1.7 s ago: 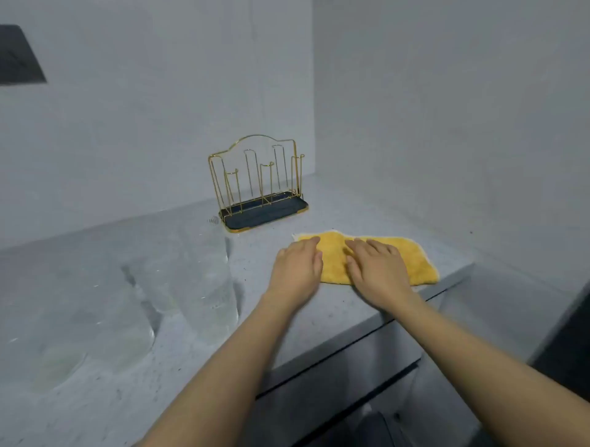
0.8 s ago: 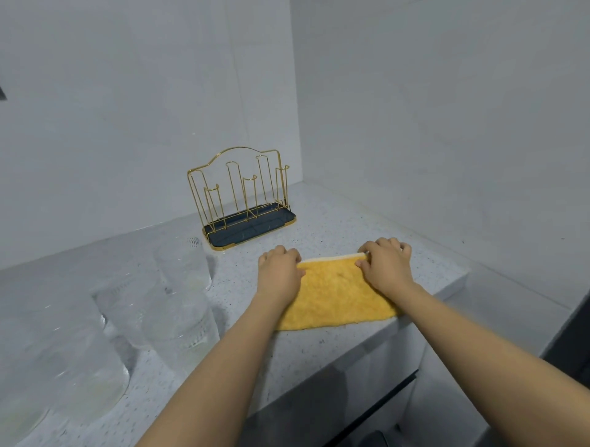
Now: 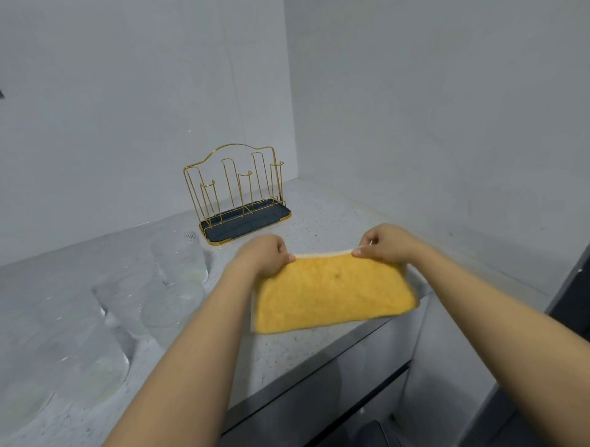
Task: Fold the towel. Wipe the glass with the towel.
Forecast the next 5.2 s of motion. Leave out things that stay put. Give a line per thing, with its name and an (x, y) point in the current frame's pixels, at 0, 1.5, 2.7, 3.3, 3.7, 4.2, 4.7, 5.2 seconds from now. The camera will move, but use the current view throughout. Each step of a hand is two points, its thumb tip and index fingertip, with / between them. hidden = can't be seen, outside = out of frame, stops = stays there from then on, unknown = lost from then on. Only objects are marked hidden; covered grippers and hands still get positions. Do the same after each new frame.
yellow towel with white trim: (334, 291) (322, 278) (234, 338) (236, 315) (204, 324) (217, 309) stops
clear ribbed glass: (175, 321) (175, 321) (183, 324) (197, 292) (177, 284) (191, 278) (194, 279) (188, 273)
left hand: (293, 253)/(285, 257) (271, 215)/(263, 224) (208, 319)/(169, 292) (184, 256)/(209, 270) (181, 263)/(192, 266) (186, 257)/(188, 253) (185, 259)/(189, 256) (176, 258)/(178, 252)
right hand: (352, 251)/(360, 254) (319, 237)/(315, 246) (221, 288)/(207, 299) (223, 268)/(223, 265) (189, 294)/(201, 269) (206, 281)/(215, 258) (208, 278)/(213, 258) (207, 274)/(209, 266)

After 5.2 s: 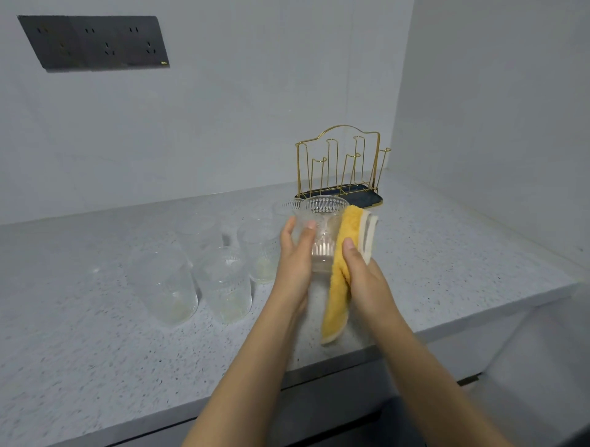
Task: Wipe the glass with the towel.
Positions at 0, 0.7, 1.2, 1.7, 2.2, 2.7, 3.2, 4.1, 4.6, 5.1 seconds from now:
yellow towel with white trim: (344, 270) (351, 263) (362, 264) (363, 255) (362, 253) (360, 257) (371, 293) (346, 278) (368, 285) (368, 316)
clear ribbed glass: (324, 233) (325, 238) (334, 239) (334, 245) (336, 245) (334, 249) (334, 270) (336, 263) (325, 256) (330, 266)
left hand: (317, 219)/(303, 216) (337, 225)/(306, 215) (329, 223)/(333, 227) (329, 225)/(337, 231) (333, 227)/(341, 231) (336, 233)/(340, 237) (343, 252)/(345, 259) (335, 233)/(332, 248) (309, 229)/(310, 241) (319, 236)/(314, 243)
right hand: (345, 237)/(335, 232) (352, 225)/(349, 222) (365, 213)/(344, 228) (368, 208)/(350, 217) (373, 207)/(347, 217) (364, 207)/(350, 210) (351, 291)/(338, 265) (326, 290)/(320, 266) (353, 272)/(353, 261) (341, 269)/(326, 259)

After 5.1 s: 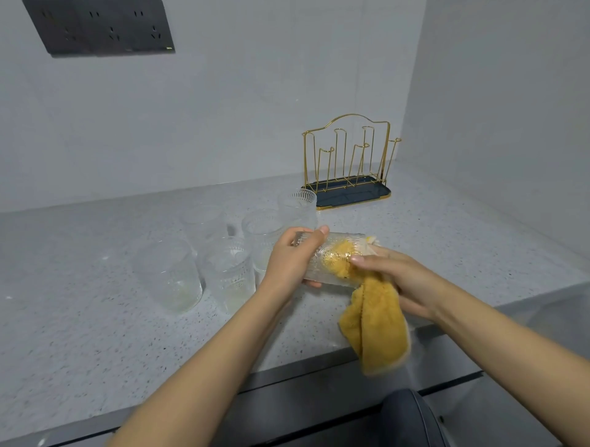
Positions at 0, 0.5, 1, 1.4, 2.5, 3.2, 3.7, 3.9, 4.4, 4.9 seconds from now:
yellow towel with white trim: (373, 309) (376, 321) (380, 311) (374, 318) (393, 306) (383, 309) (383, 308) (376, 320) (380, 326) (387, 327)
clear ribbed glass: (336, 258) (343, 264) (340, 267) (335, 266) (348, 258) (341, 264) (341, 261) (341, 258) (337, 267) (340, 262)
left hand: (325, 227)/(320, 234) (336, 229)/(333, 243) (330, 240)/(334, 231) (334, 228)/(339, 257) (335, 224)/(346, 242) (331, 232)/(335, 233) (328, 232)/(335, 232) (333, 224)/(343, 249) (337, 233)/(344, 257) (337, 225)/(342, 252)
right hand: (347, 261)/(332, 250) (328, 296)/(316, 266) (339, 292)/(325, 264) (324, 293)/(314, 267) (339, 276)/(329, 257) (337, 268)/(327, 259) (341, 271)/(328, 256) (320, 287)/(311, 267) (318, 294)/(307, 270) (321, 295)/(312, 273)

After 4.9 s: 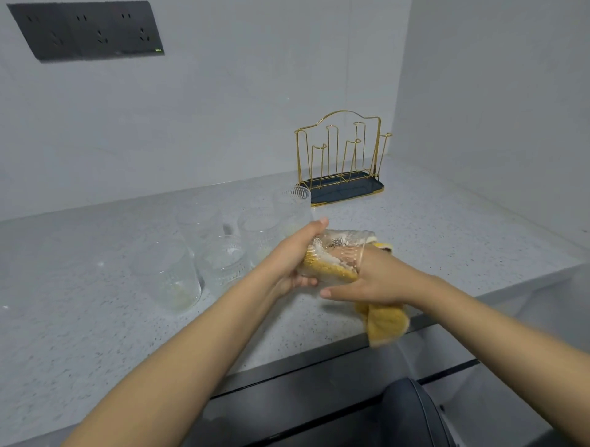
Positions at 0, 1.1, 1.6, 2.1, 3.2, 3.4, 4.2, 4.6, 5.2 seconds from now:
yellow towel with white trim: (383, 316) (384, 319) (382, 314) (387, 318) (357, 270) (350, 260) (361, 255) (367, 262) (368, 272)
clear ribbed glass: (336, 255) (334, 263) (336, 262) (338, 255) (328, 227) (327, 225) (334, 235) (340, 255) (344, 247)
left hand: (331, 219)/(337, 245) (328, 229)/(338, 249) (327, 229)/(343, 259) (330, 218)/(341, 242) (330, 198)/(318, 211) (332, 200)/(326, 226) (340, 210)/(332, 223) (361, 233)/(357, 239) (355, 226)/(350, 231)
right hand: (318, 288)/(308, 267) (319, 290)/(301, 264) (330, 286)/(319, 278) (334, 296)/(315, 274) (379, 219)/(357, 221) (367, 227)/(350, 221) (383, 218)/(367, 217) (383, 206)/(364, 207) (377, 191)/(376, 228)

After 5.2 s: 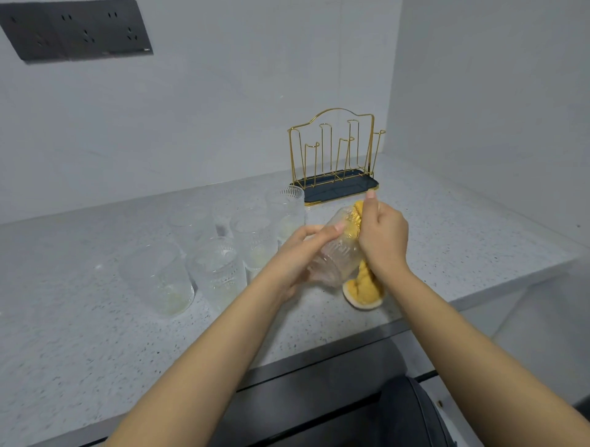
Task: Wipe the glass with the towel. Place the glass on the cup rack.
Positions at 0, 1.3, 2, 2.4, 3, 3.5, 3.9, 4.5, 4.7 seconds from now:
yellow towel with white trim: (362, 272) (358, 252) (362, 247) (363, 242) (367, 234) (368, 204) (349, 162) (322, 154) (318, 157)
clear ribbed glass: (337, 247) (338, 229) (335, 222) (341, 223) (339, 212) (341, 172) (290, 95) (284, 112) (289, 125)
left hand: (348, 225)/(343, 230) (323, 215)/(340, 233) (348, 224)/(322, 209) (339, 208)/(338, 217) (361, 233)/(326, 196) (329, 153)/(324, 163) (286, 64)/(262, 65) (287, 94)/(284, 83) (292, 109)/(291, 97)
right hand: (369, 190)/(369, 227) (374, 182)/(368, 214) (374, 172)/(370, 206) (379, 170)/(375, 202) (389, 160)/(381, 192) (391, 146)/(377, 165) (366, 104)/(356, 128) (340, 113)/(329, 128) (335, 116)/(324, 130)

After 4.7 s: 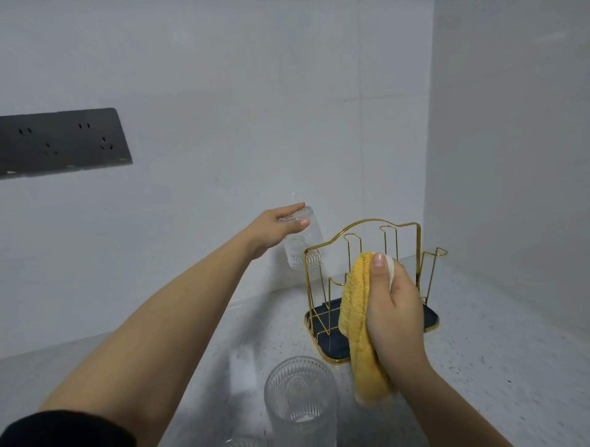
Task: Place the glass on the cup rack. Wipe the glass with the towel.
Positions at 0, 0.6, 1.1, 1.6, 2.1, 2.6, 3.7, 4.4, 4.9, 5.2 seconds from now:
yellow towel with white trim: (358, 323) (359, 320) (356, 325) (377, 390) outside outside outside outside outside outside
clear ribbed glass: (302, 238) (311, 266) (310, 266) (308, 277) stops
clear ribbed glass: (301, 404) (301, 404) (301, 404) (301, 404) (309, 408) (374, 442) outside outside outside outside
left hand: (308, 223)/(305, 206) (314, 247)/(316, 235) (310, 233)/(313, 232) (299, 254)/(302, 256) (332, 433)/(291, 338) outside/(320, 331) outside outside outside outside
right hand: (383, 256)/(362, 270) (385, 255)/(364, 278) (384, 260)/(361, 278) (396, 291)/(379, 325) (407, 383)/(391, 432) outside outside outside outside outside

